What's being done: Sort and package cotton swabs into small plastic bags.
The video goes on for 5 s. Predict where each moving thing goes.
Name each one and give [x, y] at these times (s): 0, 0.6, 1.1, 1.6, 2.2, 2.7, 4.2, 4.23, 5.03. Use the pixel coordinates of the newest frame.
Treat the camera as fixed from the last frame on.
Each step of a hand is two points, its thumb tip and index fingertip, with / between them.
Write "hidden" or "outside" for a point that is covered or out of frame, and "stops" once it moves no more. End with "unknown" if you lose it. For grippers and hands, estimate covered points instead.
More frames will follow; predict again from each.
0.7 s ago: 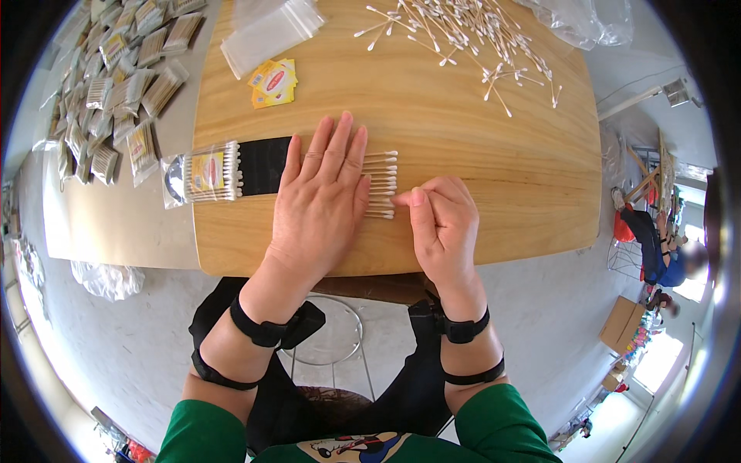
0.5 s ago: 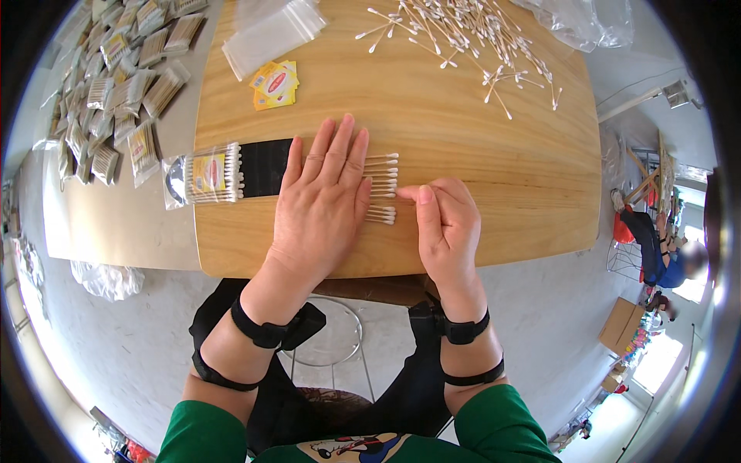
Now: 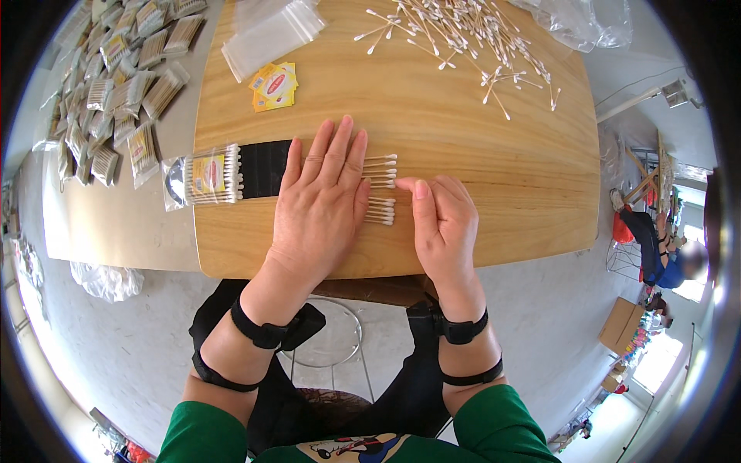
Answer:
row of cotton swabs: [366, 190] [369, 190] [370, 193] [371, 192] [372, 193] [377, 184] [299, 160] [298, 161] [286, 157]
single wooden cotton swab: [499, 103] [499, 103] [502, 107] [414, 106] [426, 94] stops
single wooden cotton swab: [492, 86] [492, 86] [492, 86] [420, 120] [371, 160] hidden hidden hidden hidden
left hand: [358, 182]/[359, 131] [360, 179]/[361, 132] [366, 183]/[360, 140] [370, 179]/[360, 132] [373, 181]/[366, 147] [368, 192]/[369, 144] [219, 147]/[217, 112] stops
right hand: [412, 182]/[403, 194] [416, 172]/[409, 178] [493, 121]/[510, 116] [428, 125]/[434, 124] [421, 166]/[427, 136] [381, 210]/[391, 160] [316, 181]/[309, 130] [314, 181]/[307, 130] [298, 174]/[293, 125]

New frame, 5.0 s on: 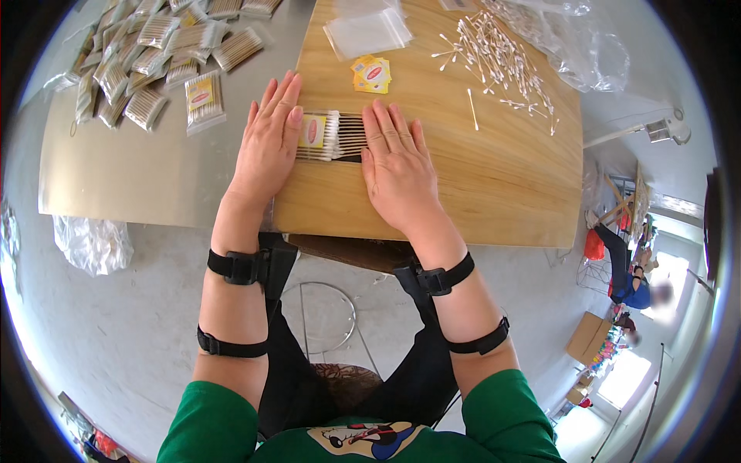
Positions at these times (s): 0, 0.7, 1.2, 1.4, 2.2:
left hand: [297, 108]/[296, 78] [301, 111]/[299, 79] [303, 113]/[301, 81] [304, 112]/[299, 80] [261, 84]/[287, 66]
right hand: [365, 152]/[369, 110] [359, 154]/[368, 116] [364, 157]/[371, 119] [363, 156]/[368, 116] [392, 112]/[381, 84]

